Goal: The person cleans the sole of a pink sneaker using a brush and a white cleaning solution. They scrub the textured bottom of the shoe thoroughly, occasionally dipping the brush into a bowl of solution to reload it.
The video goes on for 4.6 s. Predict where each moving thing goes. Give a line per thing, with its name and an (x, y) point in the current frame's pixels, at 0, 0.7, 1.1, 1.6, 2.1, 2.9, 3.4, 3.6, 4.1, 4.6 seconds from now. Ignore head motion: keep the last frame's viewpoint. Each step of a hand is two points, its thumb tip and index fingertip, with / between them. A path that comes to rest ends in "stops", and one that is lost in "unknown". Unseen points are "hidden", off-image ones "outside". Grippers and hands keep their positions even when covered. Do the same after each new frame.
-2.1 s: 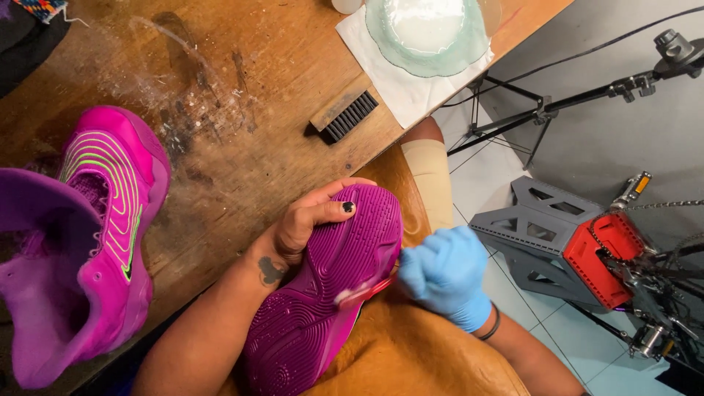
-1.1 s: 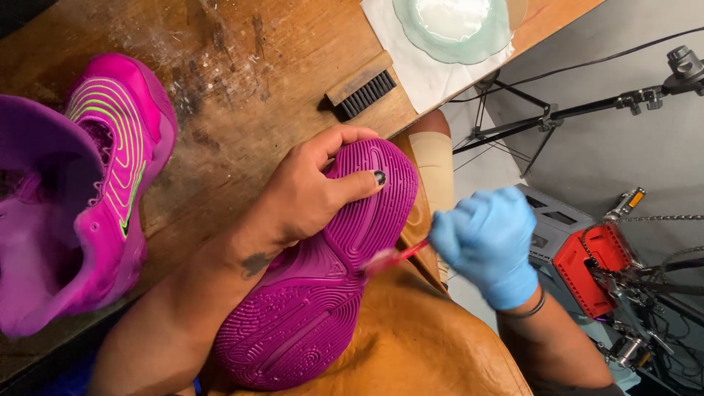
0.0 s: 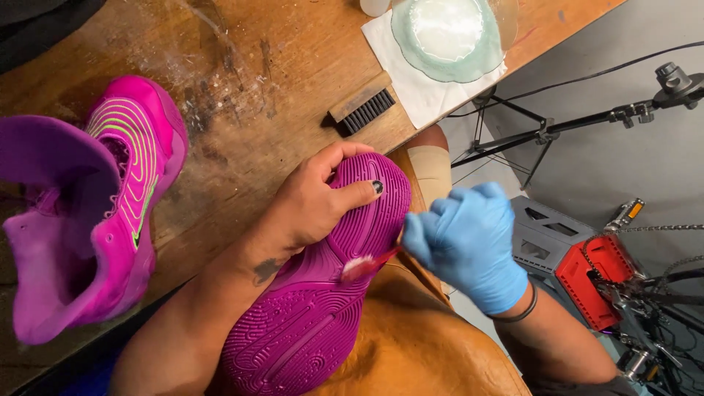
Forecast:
pink sneaker: (317, 277) (328, 277) (339, 270) (350, 275) (317, 261) (314, 243) (298, 268) (301, 266) (316, 271) (336, 276)
red toothbrush: (385, 257) (409, 249) (446, 211) (413, 271) (512, 62) (511, 31) (465, 138) (420, 193) (401, 226) (427, 198)
left hand: (378, 192)/(375, 150) (385, 198)/(388, 159) (397, 209)/(397, 166) (392, 221)/(403, 181) (338, 203)/(354, 169) (320, 193)/(339, 157) (327, 185)/(344, 145) (336, 185)/(351, 143) (343, 199)/(362, 156) (365, 213)/(387, 173)
right hand: (419, 205)/(448, 234) (440, 196)/(465, 227) (475, 185)/(490, 218) (453, 218)/(468, 252) (535, 70)/(545, 95) (535, 39)/(551, 63) (482, 129)/(477, 148) (434, 165)/(437, 196) (435, 176)/(456, 211) (453, 173)/(468, 208)

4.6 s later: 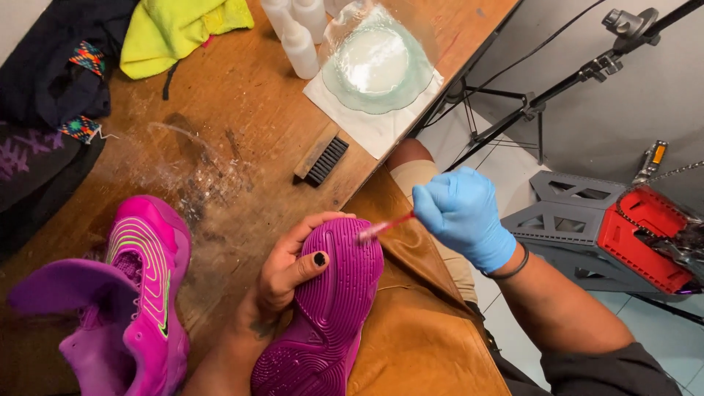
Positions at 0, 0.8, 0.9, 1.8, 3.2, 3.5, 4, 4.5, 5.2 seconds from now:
pink sneaker: (319, 321) (342, 321) (343, 320) (357, 303) (321, 304) (291, 301) (291, 306) (266, 333) (303, 323)
red toothbrush: (398, 220) (421, 235) (417, 277) (421, 244) (420, 169) (431, 84) (428, 87) (428, 171) (386, 244)
left hand: (328, 258)/(347, 213) (357, 284)/(378, 230) (357, 282)/(378, 230) (366, 284)/(379, 225) (312, 267)/(337, 219) (255, 274)/(287, 220) (276, 298)/(313, 218) (249, 308)/(287, 227) (295, 290)/(330, 223)
right hand: (413, 192)/(441, 218) (443, 203)/(475, 226) (437, 214)/(473, 234) (433, 205)/(459, 225) (443, 160)/(459, 181) (451, 85)/(473, 101) (451, 77)/(475, 95) (447, 141)/(471, 169) (399, 207)/(427, 234)

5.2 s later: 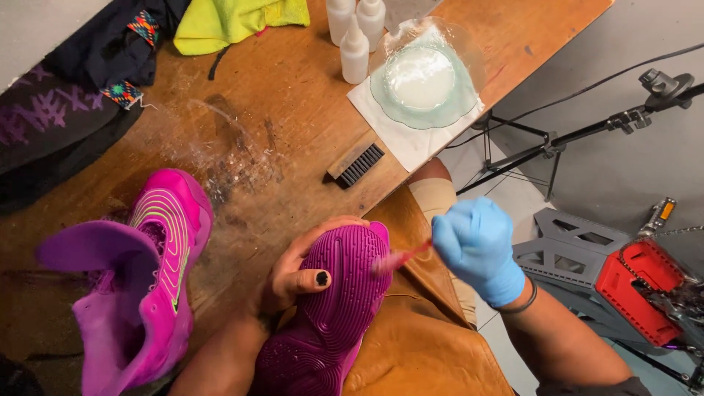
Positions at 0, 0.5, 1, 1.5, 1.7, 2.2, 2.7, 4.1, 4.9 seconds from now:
pink sneaker: (327, 319) (331, 318) (332, 319) (330, 318) (334, 319) (350, 322) (346, 327) (333, 337) (309, 355)
red toothbrush: (411, 254) (404, 289) (403, 291) (404, 291) (416, 277) (424, 254) (422, 229) (405, 287) (386, 277)
left hand: (326, 284)/(362, 225) (330, 288)/(368, 226) (325, 286)/(366, 227) (328, 284)/(367, 224) (335, 296)/(375, 236) (345, 313)/(381, 245) (354, 314)/(382, 244) (352, 249)/(388, 231) (355, 251)/(361, 243)
right hand: (430, 221)/(453, 251) (432, 240)/(442, 263) (430, 243)/(435, 266) (437, 241)/(442, 264) (446, 224)/(463, 252) (447, 217)/(464, 246) (455, 201)/(477, 231) (435, 224)/(474, 248) (396, 255)/(418, 263)

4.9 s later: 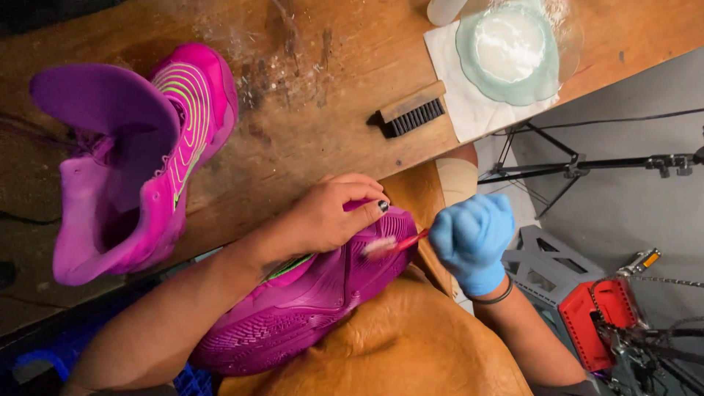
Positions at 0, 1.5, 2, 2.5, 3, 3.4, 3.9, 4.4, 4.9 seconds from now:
red toothbrush: (405, 242) (389, 260) (414, 221) (374, 258) (396, 229) (363, 256) (399, 212) (403, 236) (384, 262)
left hand: (383, 206)/(389, 201) (371, 197)/(384, 199) (369, 197)/(381, 199) (371, 196)/(382, 198) (371, 196)/(382, 199) (372, 194)/(383, 199) (369, 197)/(378, 203) (381, 211)/(392, 213) (383, 215)/(395, 217)
right hand: (424, 223)/(441, 238) (418, 226)/(433, 234) (434, 198)/(450, 202) (396, 219)/(415, 218) (406, 203)/(428, 207) (375, 224)/(405, 217) (419, 181)/(441, 197) (431, 201)/(455, 217) (410, 226)/(438, 230)

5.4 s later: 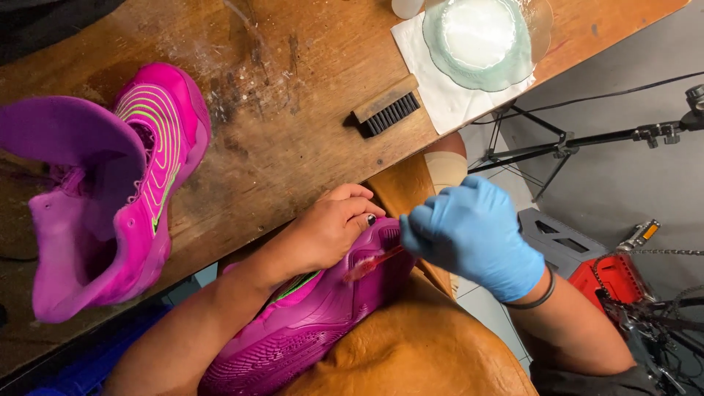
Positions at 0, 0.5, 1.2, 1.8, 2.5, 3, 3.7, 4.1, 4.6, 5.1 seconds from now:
pink sneaker: (308, 309) (311, 303) (321, 288) (322, 286) (323, 286) (329, 289) (332, 291) (333, 290) (327, 286) (320, 284)
red toothbrush: (385, 256) (412, 218) (412, 233) (402, 228) (411, 219) (418, 243) (434, 246) (427, 240) (417, 239) (385, 269)
left hand: (370, 216)/(382, 216) (359, 214)/(373, 209) (362, 211)/(378, 210) (363, 209)/(379, 207) (362, 210)/(379, 207) (370, 219)/(386, 213) (375, 220)/(387, 212) (380, 216)/(391, 213) (365, 210)/(381, 207) (357, 205)/(373, 204)
right hand: (413, 220)/(445, 228) (443, 194)/(458, 225) (445, 203)/(464, 240) (431, 198)/(457, 235) (447, 193)/(469, 229) (458, 207)/(482, 241) (472, 211)/(495, 245) (465, 208)/(491, 247) (443, 207)/(465, 241) (420, 224)/(435, 253)

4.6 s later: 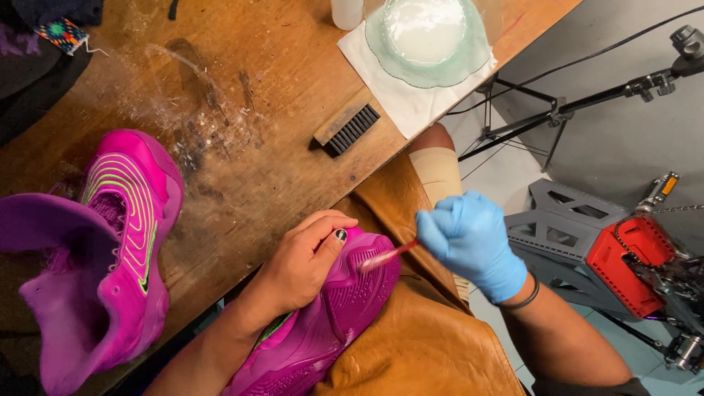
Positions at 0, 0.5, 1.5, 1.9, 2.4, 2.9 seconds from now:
pink sneaker: (313, 317) (309, 313) (268, 297) (265, 284) (235, 229) (244, 191)
red toothbrush: (398, 251) (372, 286) (341, 255) (373, 179) (495, 94) outside
left hand: (339, 232)/(356, 225) (334, 227)/(352, 221) (298, 212)/(287, 191) (282, 209)/(274, 186) (133, 175)/(132, 156) (181, 178)/(172, 149)
right hand: (419, 214)/(448, 244) (399, 235)/(421, 261) (376, 193)/(406, 217) (397, 160)/(420, 190) (505, 128)/(494, 127) outside

